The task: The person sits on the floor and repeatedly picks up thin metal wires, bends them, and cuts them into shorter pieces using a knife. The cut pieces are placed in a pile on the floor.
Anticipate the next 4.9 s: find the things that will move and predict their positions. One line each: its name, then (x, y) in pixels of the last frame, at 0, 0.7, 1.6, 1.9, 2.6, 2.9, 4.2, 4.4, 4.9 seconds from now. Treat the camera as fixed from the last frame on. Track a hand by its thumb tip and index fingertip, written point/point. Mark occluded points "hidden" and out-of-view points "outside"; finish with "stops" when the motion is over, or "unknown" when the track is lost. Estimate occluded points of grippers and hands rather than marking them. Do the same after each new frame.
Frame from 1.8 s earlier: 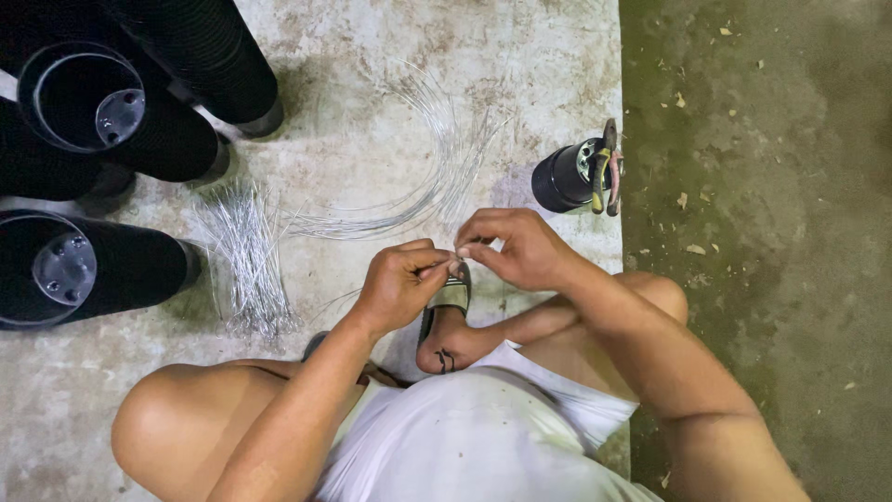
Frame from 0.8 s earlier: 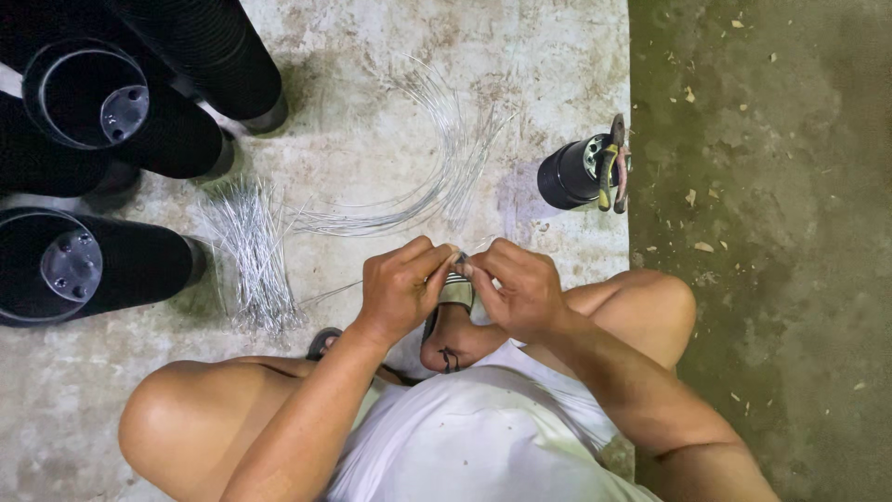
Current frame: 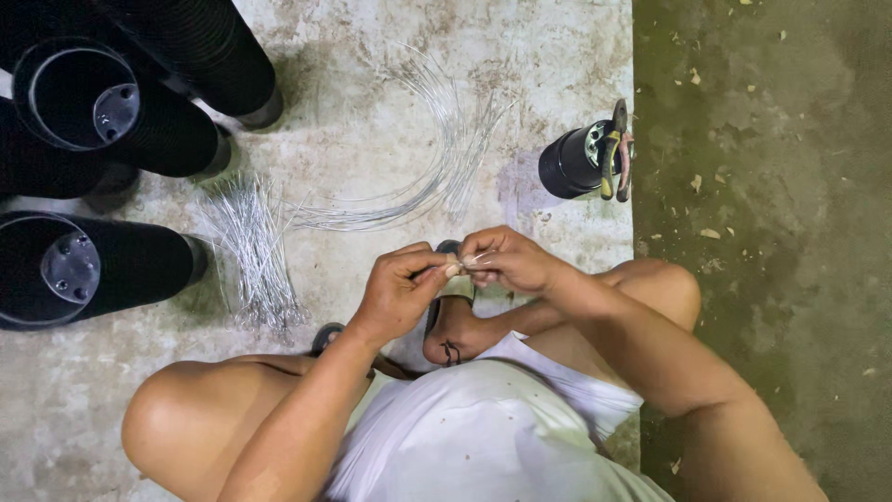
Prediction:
small bunch of thin metal wires: (459, 265) (458, 260) (460, 266) (453, 268) (458, 276) (456, 269) (469, 279) stops
left hand: (449, 271)/(455, 265) (448, 262)/(450, 253) (446, 274)/(449, 268) (443, 271)/(446, 265) (449, 281)/(450, 275) (450, 271)/(452, 281) (462, 287)/(467, 277) (459, 287)/(464, 278) (464, 295)/(467, 286)
right hand: (467, 261)/(466, 271) (469, 272)/(470, 265) (482, 263)/(472, 252) (466, 271)/(465, 258) (465, 287)/(461, 285) (469, 281)/(468, 259) (475, 273)/(477, 284) (483, 274)/(480, 283) (482, 279)/(484, 291)

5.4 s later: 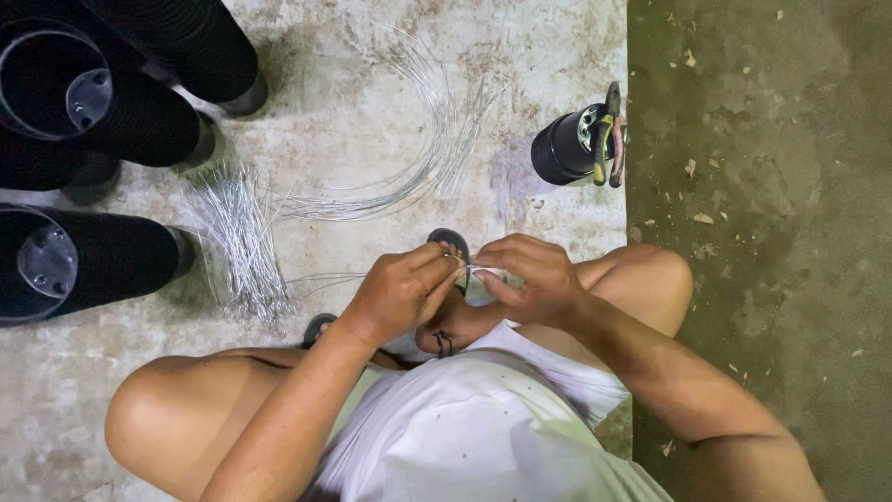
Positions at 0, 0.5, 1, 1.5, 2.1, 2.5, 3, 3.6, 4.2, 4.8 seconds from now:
small bunch of thin metal wires: (467, 268) (469, 273) (477, 288) (477, 290) (481, 201) (440, 161) (441, 126) (440, 140) (443, 147) (452, 150)
pliers with yellow and pink handles: (609, 131) (609, 131) (609, 131) (609, 131) (609, 131) (609, 131) (607, 134) (467, 235) (433, 257) (437, 261)
left hand: (456, 277)/(461, 265) (455, 285)/(461, 270) (463, 299)/(473, 288) (462, 295)/(467, 295) (473, 275)/(471, 243) (436, 247)/(440, 243) (399, 225)/(397, 222) (384, 222)/(388, 219) (388, 229)/(392, 233) (395, 230)/(403, 236)
right hand: (485, 275)/(482, 257) (484, 282)/(482, 271) (488, 297)/(488, 302) (493, 300)/(492, 289) (486, 254)/(477, 251) (528, 186)/(536, 176) (592, 171)/(629, 151) (485, 265)/(475, 254) (458, 288)/(445, 276) (460, 291)/(456, 283)

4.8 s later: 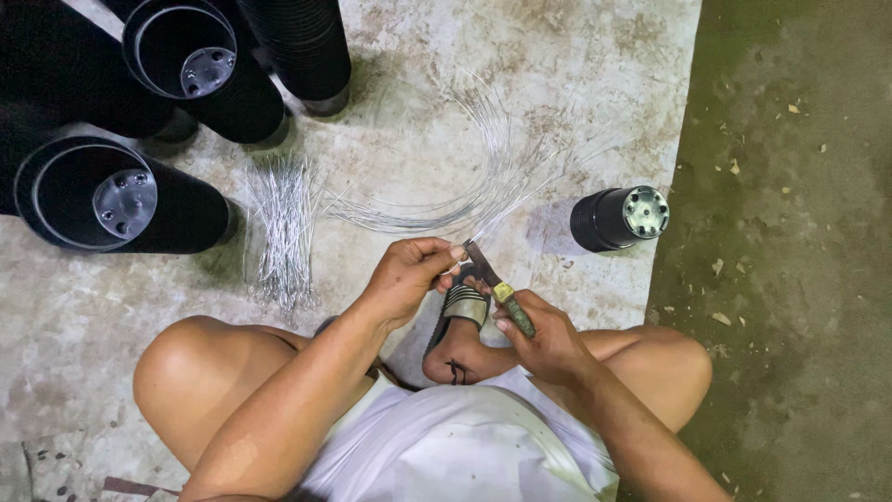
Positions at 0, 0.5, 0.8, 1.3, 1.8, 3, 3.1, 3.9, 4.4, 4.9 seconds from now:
small bunch of thin metal wires: (527, 192) (526, 190) (534, 177) (524, 182) (519, 182) (538, 167) stops
left hand: (458, 252)/(462, 259) (456, 252)/(465, 258) (460, 251)/(468, 259) (457, 257)/(459, 241) (456, 254)/(454, 251) (459, 252)/(465, 252) stops

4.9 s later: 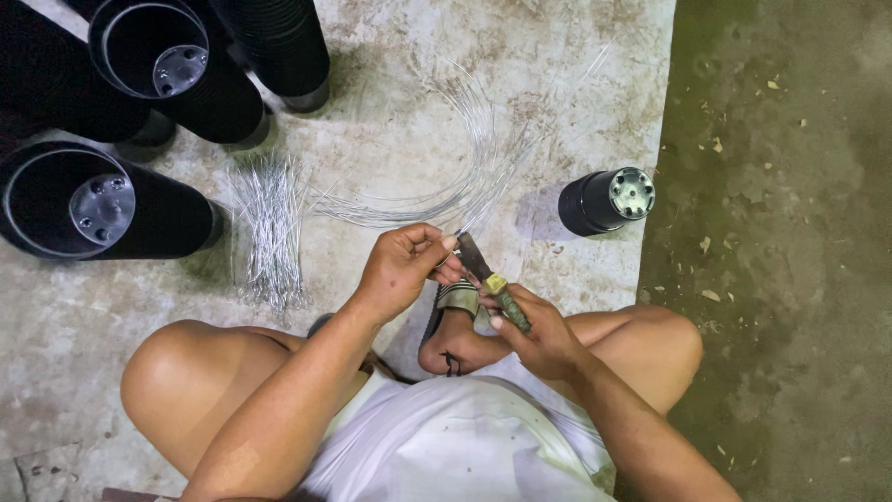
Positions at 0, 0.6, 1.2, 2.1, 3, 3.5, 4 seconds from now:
small bunch of thin metal wires: (527, 149) (529, 150) (530, 146) (515, 151) (536, 143) (574, 152) (460, 220)
pliers with yellow and pink handles: (492, 282) (493, 282) (493, 282) (501, 279) (640, 185) (634, 199) (634, 199)
left hand: (450, 241)/(454, 249) (450, 242)/(453, 250) (446, 241)/(454, 251) (445, 244)/(458, 252) (457, 250)/(458, 241) (466, 256)/(467, 250) (459, 264)/(454, 245)
right hand: (496, 321)/(484, 302) (497, 321)/(487, 307) (496, 319)/(487, 306) (504, 311)/(491, 295) (616, 206)/(642, 201) (532, 233)/(525, 218) (465, 276)/(463, 274)

